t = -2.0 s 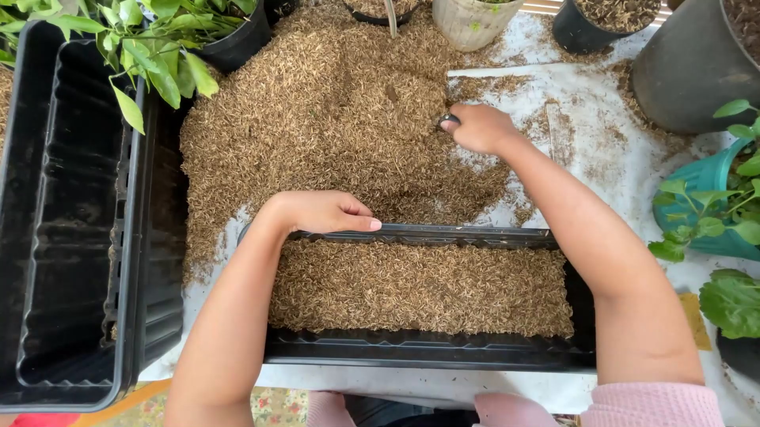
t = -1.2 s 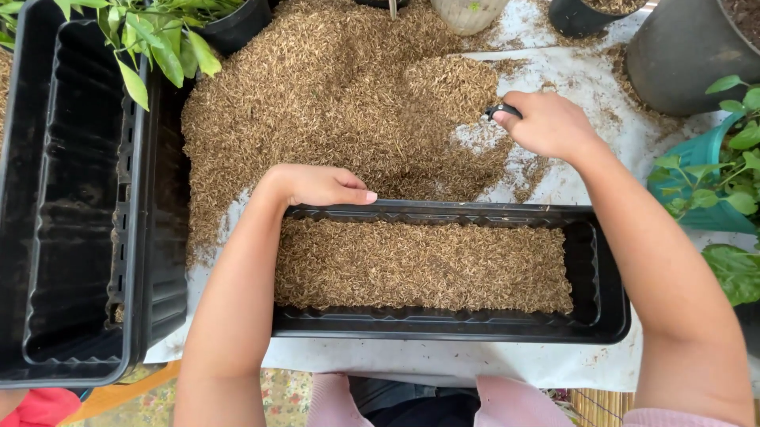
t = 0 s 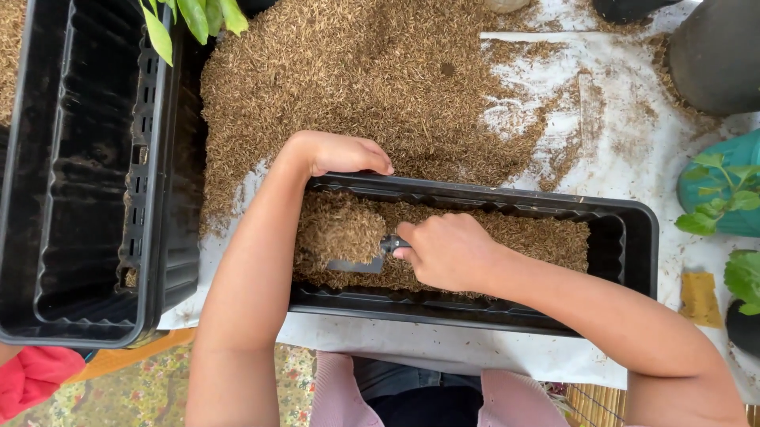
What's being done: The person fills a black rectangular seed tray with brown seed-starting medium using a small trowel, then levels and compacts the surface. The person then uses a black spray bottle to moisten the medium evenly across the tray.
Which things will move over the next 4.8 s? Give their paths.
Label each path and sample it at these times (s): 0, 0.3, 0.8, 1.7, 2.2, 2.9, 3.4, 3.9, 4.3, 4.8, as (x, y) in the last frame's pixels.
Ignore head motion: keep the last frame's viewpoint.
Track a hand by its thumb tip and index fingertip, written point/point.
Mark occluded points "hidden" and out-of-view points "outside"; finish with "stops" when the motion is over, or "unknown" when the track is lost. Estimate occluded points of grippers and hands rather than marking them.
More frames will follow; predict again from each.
small black garden trowel: (373, 243) (367, 255) (378, 257) (412, 247) (400, 282) (404, 284) (578, 121) (450, 104) (444, 98) (484, 88)
left hand: (391, 169)/(394, 183) (389, 165)/(391, 180) (389, 166)/(392, 181) (390, 168)/(389, 182) (386, 162)/(389, 176) (393, 164)/(391, 180) (397, 181)/(375, 190) stops
right hand: (401, 251)/(411, 246) (402, 248)/(412, 269) (406, 268)/(420, 276) (453, 260)/(455, 275) (429, 288)/(442, 297) (436, 288)/(454, 303) (613, 129)/(623, 139) (463, 108)/(465, 112) (459, 100)/(460, 108) (506, 89)/(502, 89)

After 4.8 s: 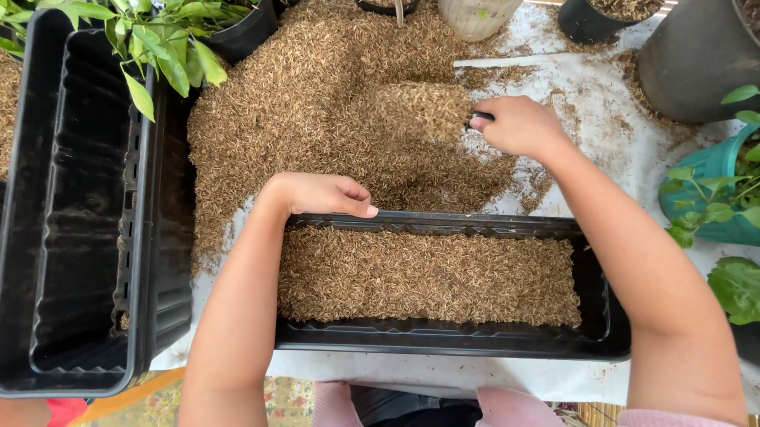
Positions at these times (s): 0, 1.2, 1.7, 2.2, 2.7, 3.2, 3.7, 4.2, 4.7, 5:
small black garden trowel: (456, 117) (437, 266) (450, 291) (448, 252) (450, 303) (436, 256) (515, 246) (552, 147) (407, 166) (402, 146)
right hand: (476, 118)/(475, 117) (458, 275)/(464, 272) (481, 292)/(481, 276) (489, 260)/(478, 240) (490, 303)/(484, 285) (462, 269)/(462, 247) (554, 252)/(541, 237) (579, 163)/(582, 159) (409, 171)/(409, 166) (415, 153)/(414, 150)

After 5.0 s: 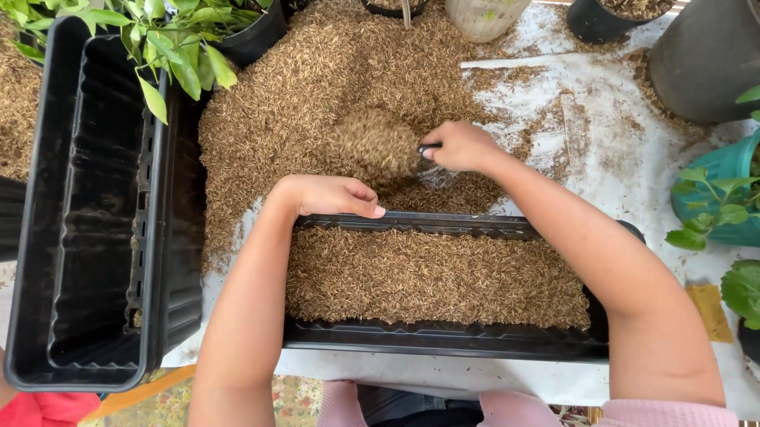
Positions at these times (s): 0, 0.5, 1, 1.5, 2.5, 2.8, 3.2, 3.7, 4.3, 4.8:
small black garden trowel: (411, 147) (487, 133) (516, 272) (532, 284) (563, 277) (597, 274) (568, 119) (448, 103) (435, 122) (490, 123)
right hand: (424, 154)/(423, 151) (514, 139)/(505, 134) (553, 275)/(536, 257) (571, 290)/(556, 264) (611, 303)/(602, 279) (657, 302)/(641, 270) (595, 137)/(593, 142) (468, 117)/(466, 113) (449, 125)/(449, 126) (519, 134)/(510, 127)

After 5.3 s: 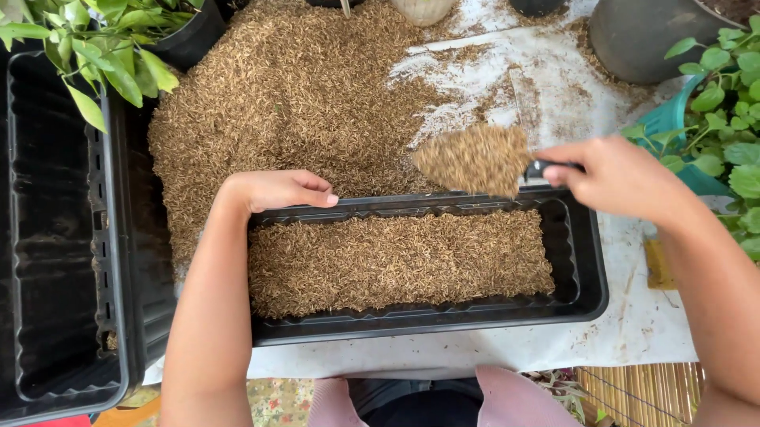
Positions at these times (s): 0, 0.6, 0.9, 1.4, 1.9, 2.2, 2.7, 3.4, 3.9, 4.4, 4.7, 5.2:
small black garden trowel: (508, 165) (549, 254) (556, 258) (587, 258) (540, 142) (473, 130) (362, 147) (450, 132) (589, 242) (611, 256) (603, 242) (548, 113)
left hand: (336, 201)/(323, 215) (337, 201)/(330, 217) (336, 201)/(333, 215) (335, 201)/(336, 204) (336, 202)/(327, 218) (335, 198)/(326, 214) (337, 201)/(322, 215) (337, 199)/(329, 214) (334, 203)/(334, 209) (335, 203)/(317, 216) (335, 203)/(320, 218) (335, 203)/(329, 217)
right hand: (556, 174)/(531, 167) (589, 271)/(578, 251) (603, 280)/(594, 251) (648, 289)/(638, 259) (576, 153)/(575, 141) (503, 133)/(503, 132) (373, 148)/(376, 152) (489, 139)/(481, 130) (653, 257)/(636, 234) (675, 298)/(665, 258) (665, 289)/(652, 243) (586, 129)/(584, 126)

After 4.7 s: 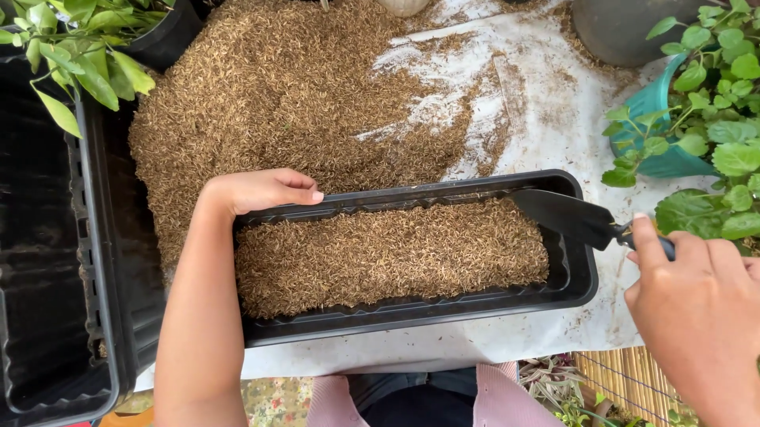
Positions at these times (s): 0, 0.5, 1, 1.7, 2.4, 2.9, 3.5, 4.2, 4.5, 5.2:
small black garden trowel: (594, 224) (535, 97) (428, 44) (361, 93) (375, 65) (409, 84) (342, 252) (313, 278) (302, 269) (350, 242)
right hand: (656, 268)/(642, 223) (574, 112)/(571, 108) (444, 68)/(460, 65) (364, 95)/(363, 88) (389, 67)/(385, 62) (441, 80)/(444, 106) (372, 249)/(359, 242) (353, 275)/(362, 281) (333, 282)/(337, 272) (390, 260)/(385, 245)

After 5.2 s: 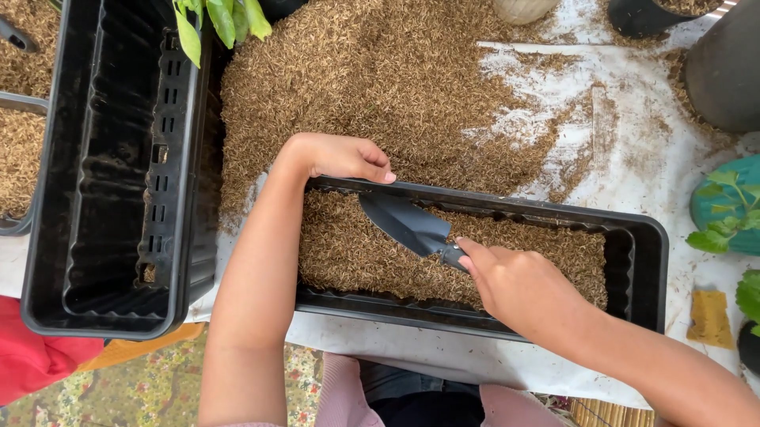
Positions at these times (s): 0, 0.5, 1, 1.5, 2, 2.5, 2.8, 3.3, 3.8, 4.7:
small black garden trowel: (427, 235) (393, 231) (481, 202) (515, 97) (427, 109) (443, 101) (473, 88) (478, 223) (462, 249) (495, 253)
left hand: (396, 179)/(387, 190) (395, 178)/(386, 190) (393, 183)/(375, 192) (395, 182)/(368, 186) (393, 178)/(378, 188) (395, 179)/(382, 189) (395, 183)/(382, 189) (394, 183)/(370, 188) (391, 179)/(377, 187) (394, 185)/(367, 187)
right hand: (467, 263)/(461, 246) (429, 251)/(422, 238) (532, 224)/(514, 201) (547, 109)/(539, 91) (433, 123)/(441, 119) (459, 120)/(477, 131) (489, 109)/(512, 133) (512, 241)/(543, 265) (488, 271)/(509, 267) (520, 285)/(559, 292)

